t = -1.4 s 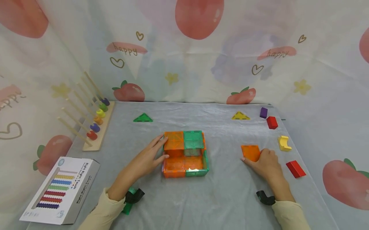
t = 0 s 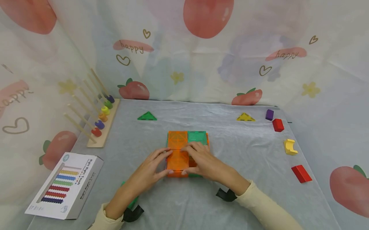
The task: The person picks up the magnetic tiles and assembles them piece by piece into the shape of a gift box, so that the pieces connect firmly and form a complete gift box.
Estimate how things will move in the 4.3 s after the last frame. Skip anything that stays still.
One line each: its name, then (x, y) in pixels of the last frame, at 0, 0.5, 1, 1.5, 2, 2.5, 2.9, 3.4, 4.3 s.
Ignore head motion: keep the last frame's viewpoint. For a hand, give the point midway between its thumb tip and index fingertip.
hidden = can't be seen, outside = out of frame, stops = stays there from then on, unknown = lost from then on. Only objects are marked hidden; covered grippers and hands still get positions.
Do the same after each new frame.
green square magnetic tile: (129, 197) (129, 198) (129, 193) (159, 175) (191, 167) (200, 160) stops
left hand: (173, 163) (141, 180) (129, 197) (160, 175) (191, 166) (177, 161) (176, 160) (176, 159) (175, 156)
right hand: (182, 164) (191, 161) (195, 160) (183, 169) (196, 168) (207, 163) (205, 162) (227, 134) (246, 119)

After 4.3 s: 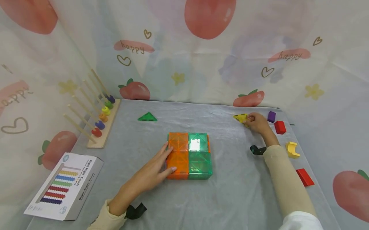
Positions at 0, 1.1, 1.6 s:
yellow triangular magnetic tile: (242, 118) (200, 149) (202, 147)
left hand: (175, 158) (148, 121) (150, 117)
right hand: (247, 120) (205, 153) (206, 154)

